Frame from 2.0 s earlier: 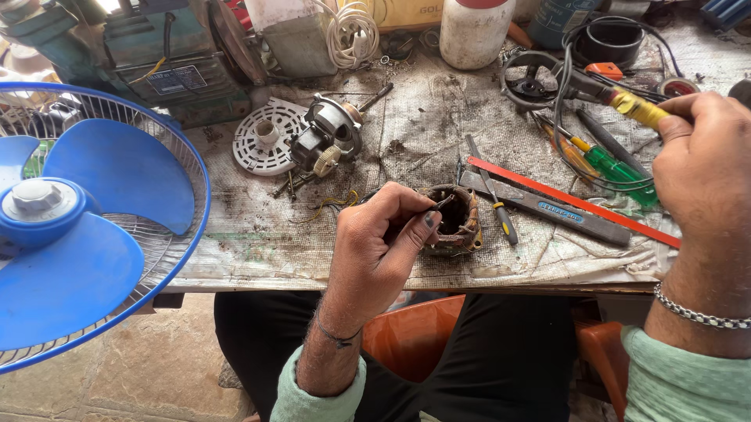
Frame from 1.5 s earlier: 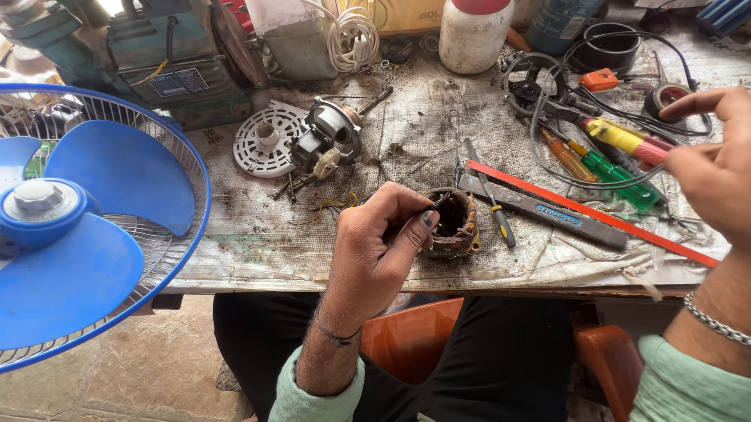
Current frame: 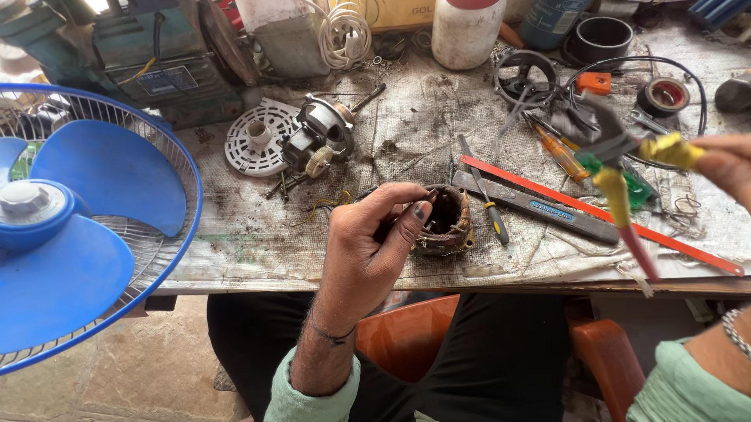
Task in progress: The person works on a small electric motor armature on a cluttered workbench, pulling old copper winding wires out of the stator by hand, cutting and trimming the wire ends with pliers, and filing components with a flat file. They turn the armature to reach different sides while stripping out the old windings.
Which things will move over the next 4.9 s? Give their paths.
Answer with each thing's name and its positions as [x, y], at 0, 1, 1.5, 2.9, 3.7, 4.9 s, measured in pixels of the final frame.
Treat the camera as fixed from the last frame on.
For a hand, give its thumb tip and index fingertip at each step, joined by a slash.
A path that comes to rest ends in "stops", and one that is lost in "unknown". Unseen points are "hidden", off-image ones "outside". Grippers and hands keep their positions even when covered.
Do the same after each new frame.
pliers with yellow-taped red handles: [628, 162] [611, 178] [672, 67] [489, 199] stops
short dark insulation sleeve: [427, 197] [425, 194] [409, 178] [386, 190] [392, 174] [398, 172]
left hand: [425, 209]/[429, 196] [419, 205]/[426, 196] [404, 194]/[413, 190] [388, 198]/[389, 191] [387, 192]/[387, 173] [390, 201]/[396, 179]
right hand: [693, 162]/[677, 163] [674, 163]/[653, 177] [687, 171]/[649, 155] [511, 222]/[522, 204] [507, 234]/[527, 204] [511, 235]/[524, 210]

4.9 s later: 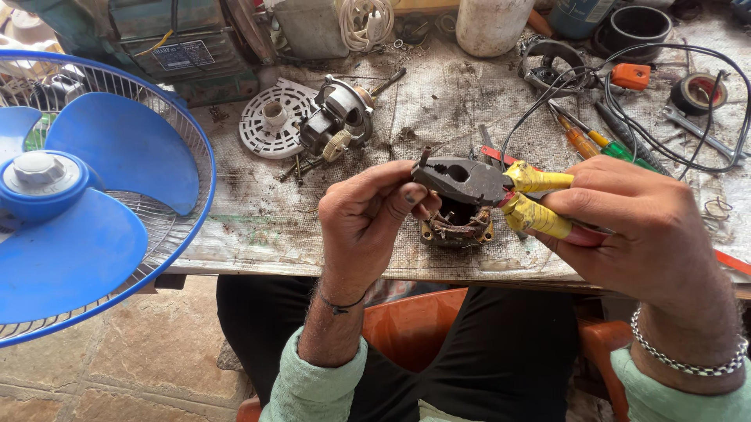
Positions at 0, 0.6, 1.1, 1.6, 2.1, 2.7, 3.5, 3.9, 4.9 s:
short dark insulation sleeve: [422, 162] [428, 163] [430, 150] [437, 141] [436, 149] [439, 149] [439, 143] [444, 140] [442, 150]

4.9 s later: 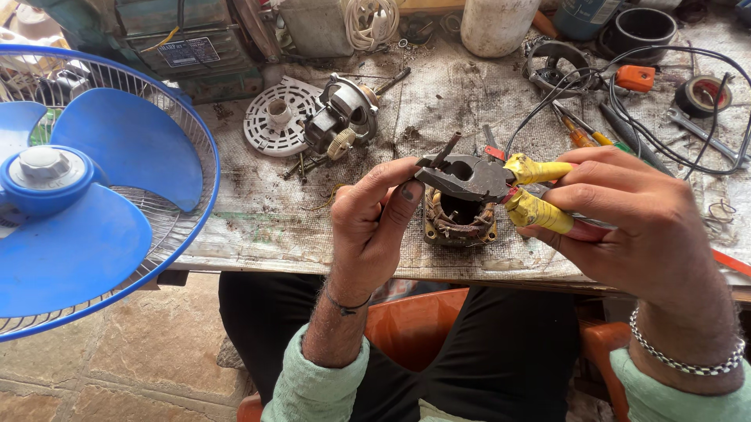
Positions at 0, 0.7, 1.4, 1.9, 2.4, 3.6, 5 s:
pliers with yellow-taped red handles: [513, 190] [505, 191] [513, 188] [523, 184] [526, 182] [519, 183] [500, 192]
short dark insulation sleeve: [444, 151] [434, 159] [435, 157] [429, 174] [424, 169] [432, 147] [437, 139]
left hand: [416, 187]/[423, 164] [411, 189]/[422, 162] [412, 196]/[421, 165] [419, 192]/[430, 168] [418, 181]/[429, 163] [411, 180]/[421, 156] [403, 183]/[400, 170]

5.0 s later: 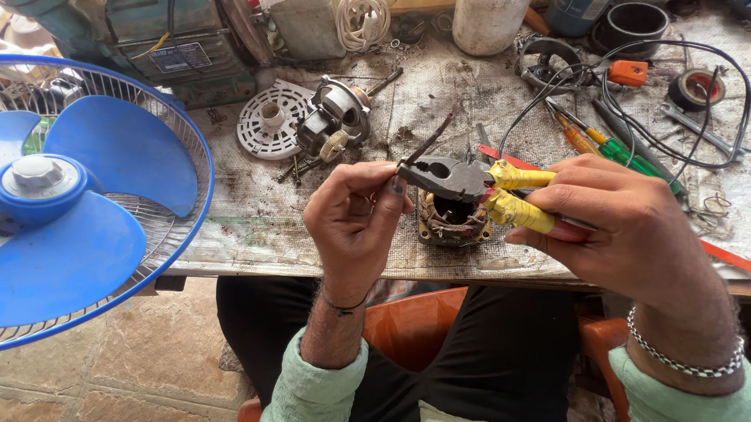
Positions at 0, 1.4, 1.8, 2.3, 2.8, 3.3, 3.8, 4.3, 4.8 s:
pliers with yellow-taped red handles: [494, 191] [495, 201] [497, 196] [489, 198] [488, 192] [518, 170] [511, 180] [506, 179] [513, 186]
short dark insulation sleeve: [429, 140] [437, 168] [438, 164] [417, 150] [418, 140] [409, 150] [409, 151] [406, 159] [408, 161]
thin reddish lead wire: hidden hidden hidden [388, 179] [388, 181] [388, 163] [391, 168] hidden hidden
left hand: [396, 185]/[393, 172] [400, 194]/[392, 183] [403, 189]/[398, 173] [431, 198]/[380, 224] [439, 200]/[384, 215] [387, 171]/[403, 174] [400, 173]/[407, 158] [398, 177]/[404, 164] [401, 180]/[402, 165]
right hand: [514, 241]/[533, 200] [519, 242]/[534, 214] [512, 242]/[531, 209] [510, 253]/[515, 214] [507, 252]/[511, 213] [531, 238]/[544, 189] [524, 235]/[542, 204] [526, 238]/[550, 196] [529, 242]/[547, 200]

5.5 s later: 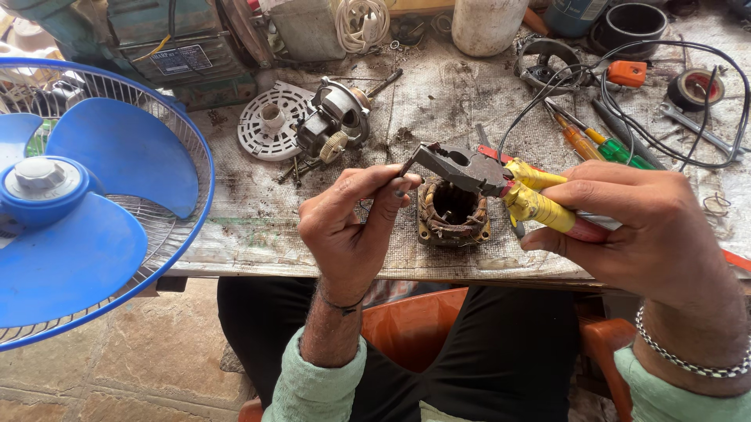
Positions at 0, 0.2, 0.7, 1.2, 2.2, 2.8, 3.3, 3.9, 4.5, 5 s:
pliers with yellow-taped red handles: [512, 188] [509, 184] [499, 188] [498, 191] [504, 186] [502, 189] [501, 188] [514, 190] [519, 184] [485, 198]
short dark insulation sleeve: [407, 165] [407, 167] [421, 150] [419, 149] [408, 165] [410, 166] [408, 167] [417, 171] [420, 163] [433, 145]
left hand: [403, 182]/[399, 165] [409, 184]/[398, 169] [412, 179]/[401, 172] [406, 183]/[400, 166] [402, 186]/[395, 171] [407, 191]/[400, 173] [403, 189]/[396, 174] [410, 188]/[406, 174] [418, 183]/[407, 166] [402, 188]/[394, 179]
right hand: [529, 245]/[541, 201] [533, 247]/[543, 203] [520, 246]/[522, 205] [518, 245]/[523, 209] [520, 245]/[526, 203] [526, 253]/[525, 213] [525, 249]/[524, 209] [531, 247]/[535, 206] [531, 243]/[539, 206] [506, 259]/[510, 214]

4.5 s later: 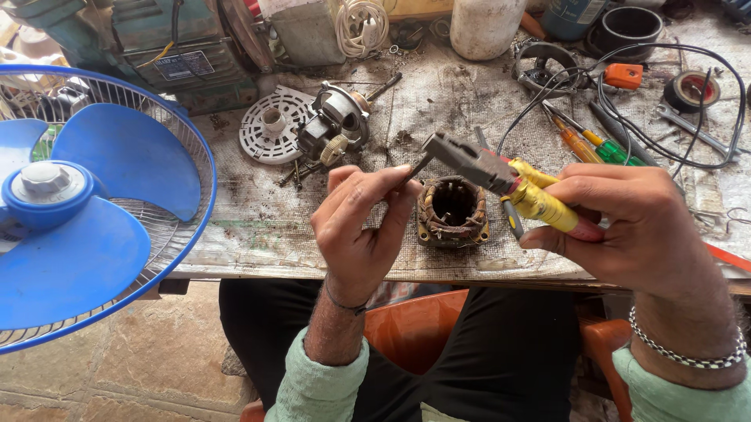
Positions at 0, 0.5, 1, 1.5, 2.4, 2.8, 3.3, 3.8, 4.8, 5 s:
pliers with yellow-taped red handles: [516, 186] [483, 200] [531, 170] [563, 130] [574, 135] [579, 142] [557, 153] stops
short dark insulation sleeve: [418, 166] [430, 149] [492, 93] [529, 64] [552, 82] [556, 95] [530, 102] [495, 113] stops
thin reddish lead wire: hidden [389, 187] [394, 185] [407, 173] [412, 176] [416, 178] [432, 186] [477, 222] [475, 223] [465, 217]
left hand: [416, 185]/[405, 169] [400, 191]/[393, 182] [419, 189]/[393, 158] [415, 178]/[401, 157] [415, 179]/[408, 175] [418, 181]/[410, 177] [431, 194]/[422, 187] [473, 232]/[461, 217] [467, 233]/[456, 223] [456, 223]/[446, 217]
right hand: [530, 244]/[537, 208] [505, 260]/[508, 216] [541, 234]/[550, 192] [563, 189]/[583, 155] [585, 189]/[625, 188] [601, 190]/[617, 174] [580, 179]/[602, 151] [485, 229]/[491, 205] [525, 221]/[535, 205] [505, 244]/[510, 161]

